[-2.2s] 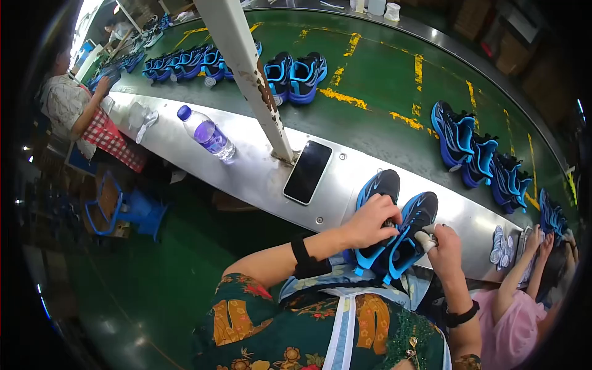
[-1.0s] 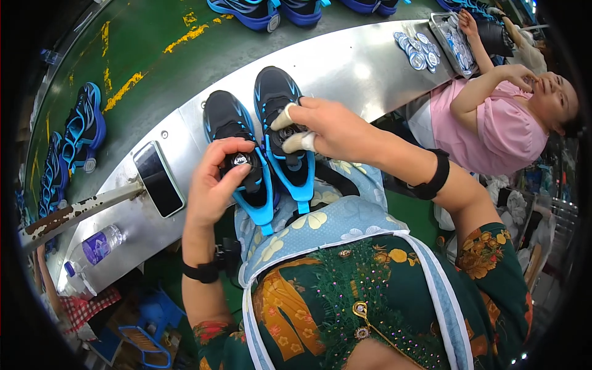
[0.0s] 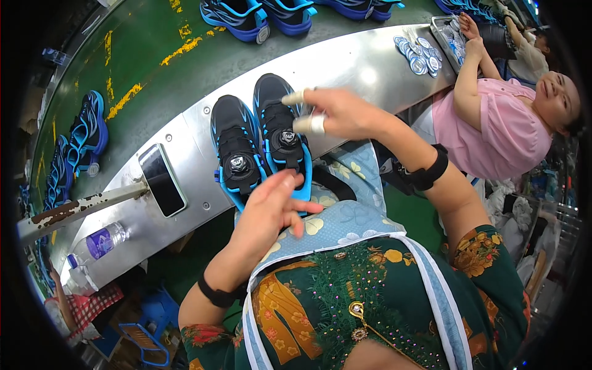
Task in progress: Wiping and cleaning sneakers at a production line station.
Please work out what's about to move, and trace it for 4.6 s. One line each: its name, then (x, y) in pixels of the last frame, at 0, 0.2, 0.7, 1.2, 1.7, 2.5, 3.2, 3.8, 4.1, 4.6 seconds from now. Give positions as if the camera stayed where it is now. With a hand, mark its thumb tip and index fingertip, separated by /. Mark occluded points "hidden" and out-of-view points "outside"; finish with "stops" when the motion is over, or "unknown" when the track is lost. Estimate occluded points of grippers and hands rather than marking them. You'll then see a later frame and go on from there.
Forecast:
black and blue sneaker: (237, 153) (237, 153) (237, 153) (237, 153) (237, 153) (256, 141) (260, 138) (262, 134) (264, 132) (267, 128)
black and blue sneaker: (281, 137) (289, 133) (300, 132) (294, 123) (289, 116) (295, 104) stops
left hand: (288, 172)/(301, 177) (284, 147)/(296, 157) (294, 157)/(305, 159) (301, 157)/(315, 156) (266, 164)/(275, 155) (272, 163)/(276, 132) (285, 169)/(239, 132) (265, 157)/(287, 160) (258, 150)/(285, 156) (265, 146)/(292, 160)
right hand: (299, 129)/(286, 103) (308, 166)/(294, 109) (312, 155)/(281, 128) (306, 146)/(298, 125) (300, 124)/(295, 109) (270, 119)/(254, 109) (275, 144)/(265, 130) (272, 149)/(263, 133) (271, 153)/(261, 135) (283, 150)/(269, 133)

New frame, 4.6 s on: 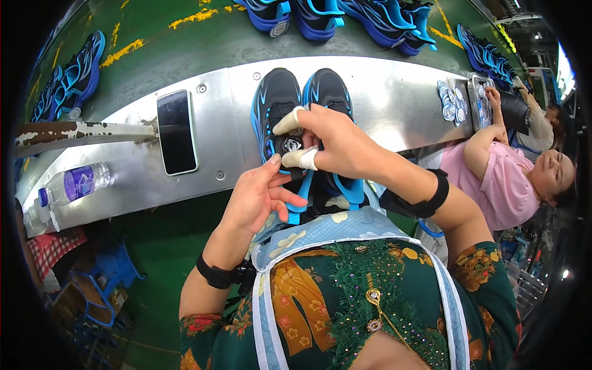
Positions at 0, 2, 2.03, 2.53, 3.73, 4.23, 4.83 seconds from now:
black and blue sneaker: (281, 137) (267, 104) (266, 94) (168, 3) outside stops
black and blue sneaker: (333, 129) (312, 135) (309, 128) (201, 7) outside stops
black and blue sneaker: (266, 15) outside outside (343, 6) (278, 95) (278, 95) (308, 116)
black and blue sneaker: (316, 18) outside outside (383, 29) (361, 127) stops
left hand: (273, 153)/(294, 170) (267, 157)/(281, 109) (258, 154)/(272, 105) (182, 17)/outside (332, 154)/(331, 162) (247, 119)/(235, 101) (295, 141)/(299, 158)
right hand: (291, 164)/(282, 141) (285, 30)/(279, 0) (278, 31)/(273, 3) (357, 27)/(355, 19) (354, 146)/(334, 124) (333, 89)/(318, 64) (323, 141)/(294, 124)

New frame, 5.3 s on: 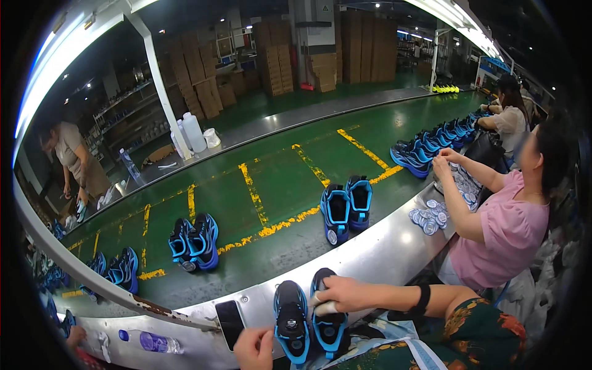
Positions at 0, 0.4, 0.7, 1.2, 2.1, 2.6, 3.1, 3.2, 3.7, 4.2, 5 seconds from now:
black and blue sneaker: (292, 321) (295, 315) (301, 316) (308, 316) (318, 311) (326, 307) (344, 300) (344, 300) (344, 300) (344, 300) (339, 296)
black and blue sneaker: (328, 312) (330, 305) (336, 304) (344, 306) (346, 300) (352, 297) (364, 295) (366, 293) (369, 290) (371, 286) (370, 276)
left hand: (282, 336)/(282, 330) (309, 325)/(304, 316) (311, 325)/(306, 310) (305, 327)/(307, 311) (323, 322)/(321, 308) (324, 317)/(329, 308) (348, 309)/(362, 310) (349, 308)/(363, 309) (359, 307)/(370, 306) (371, 302)/(378, 305) (341, 308)/(340, 291)
right hand: (317, 315)/(310, 308) (333, 314)/(325, 303) (332, 315)/(328, 302) (337, 318)/(332, 306) (346, 311)/(348, 298) (349, 304)/(347, 290) (360, 289)/(354, 287) (361, 290)/(356, 288) (376, 300)/(363, 291) (380, 287)/(373, 283) (342, 287)/(326, 279)

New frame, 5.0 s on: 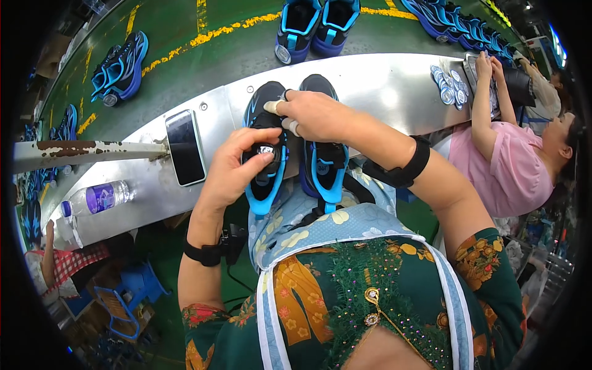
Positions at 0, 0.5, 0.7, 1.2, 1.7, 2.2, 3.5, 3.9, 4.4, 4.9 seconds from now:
black and blue sneaker: (266, 146) (265, 140) (266, 143) (274, 143) (278, 140) (281, 139) (254, 86) (179, 33) (143, 47) (143, 47)
black and blue sneaker: (324, 143) (324, 143) (324, 143) (324, 143) (324, 143) (324, 143) (308, 104) (206, 24) (197, 20) (197, 20)
black and blue sneaker: (298, 29) (298, 29) (298, 29) (298, 29) (298, 29) (298, 29) (298, 29) (298, 29) (281, 17) (316, 110)
black and blue sneaker: (336, 25) (336, 25) (336, 25) (336, 25) (336, 25) (336, 25) (336, 25) (336, 25) (319, 24) (352, 88)
left hand: (272, 162)/(276, 134) (276, 160)/(280, 133) (275, 168)/(288, 145) (274, 175)/(281, 138) (295, 175)/(259, 124) (301, 168)/(269, 120) (252, 134)/(255, 103) (175, 21)/(166, 16) (281, 62)/(277, 58) (165, 50)/(158, 40)
right hand: (287, 126)/(269, 107) (291, 124)/(272, 106) (291, 125)/(272, 108) (294, 119)/(278, 102) (283, 159)/(275, 141) (293, 162)/(278, 139) (362, 135)/(354, 121) (344, 126)/(335, 117) (306, 49)/(308, 45) (364, 147)/(354, 135)

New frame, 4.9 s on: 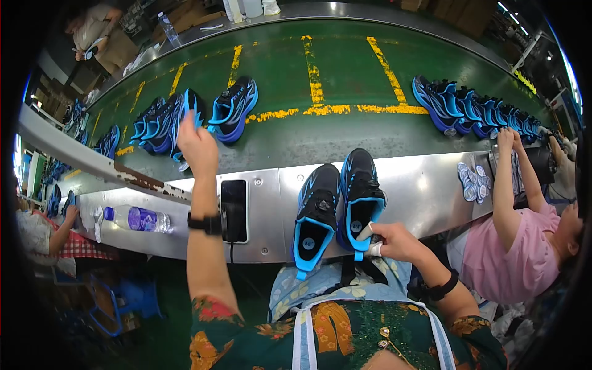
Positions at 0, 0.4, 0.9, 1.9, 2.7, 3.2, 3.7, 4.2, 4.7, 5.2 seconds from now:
black and blue sneaker: (188, 118) (190, 119) (200, 119) stops
black and blue sneaker: (316, 217) (316, 217) (316, 217) (316, 217) (339, 217) (342, 215) (340, 214) (344, 224) (349, 227) (355, 220)
black and blue sneaker: (361, 199) (366, 200) (366, 223) (379, 231) (378, 235) (378, 235) (386, 227) (380, 226) (385, 229) (391, 223)
left hand: (210, 126)/(206, 113) (205, 141)/(194, 129) (326, 244)/(342, 242) (371, 237)/(372, 245) (321, 223)/(316, 212) (340, 233)/(341, 243) (356, 269)/(346, 253) (353, 236)/(352, 225) (355, 237)/(357, 225) (359, 231)/(363, 213)
right hand: (368, 249)/(360, 237) (372, 254)/(367, 241) (363, 278)/(354, 262) (389, 241)/(376, 220) (350, 225)/(325, 200) (357, 223)/(337, 211) (396, 226)/(387, 213) (383, 245)/(381, 231) (390, 240)/(394, 229) (397, 235)/(403, 219)

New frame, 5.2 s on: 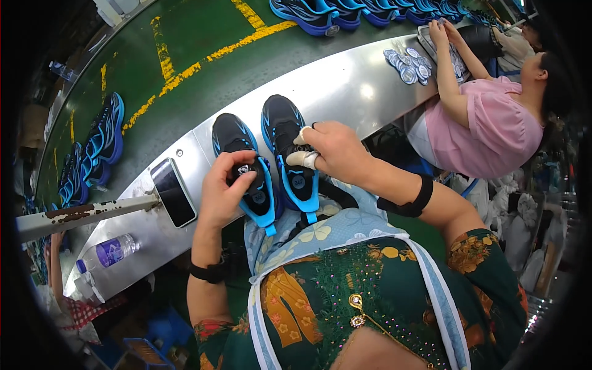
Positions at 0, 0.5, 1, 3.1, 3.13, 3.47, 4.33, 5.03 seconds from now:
black and blue sneaker: (243, 169) (248, 171) (253, 166) (270, 159) (270, 159) (274, 156) (281, 148) (284, 146)
black and blue sneaker: (290, 154) (292, 156) (296, 153) (313, 129) stops
left hand: (252, 179)/(249, 158) (253, 177)/(251, 160) (249, 170)/(254, 152) (283, 167)/(276, 151) (282, 170)/(278, 154) (282, 186)/(267, 139) (304, 179)/(272, 130) (309, 174)/(274, 128)
right hand: (296, 164)/(294, 144) (298, 166)/(297, 147) (307, 167)/(286, 152) (283, 137)/(269, 125) (283, 137)/(269, 125) (286, 128)/(274, 119) (293, 158)/(279, 146) (300, 153)/(283, 143)

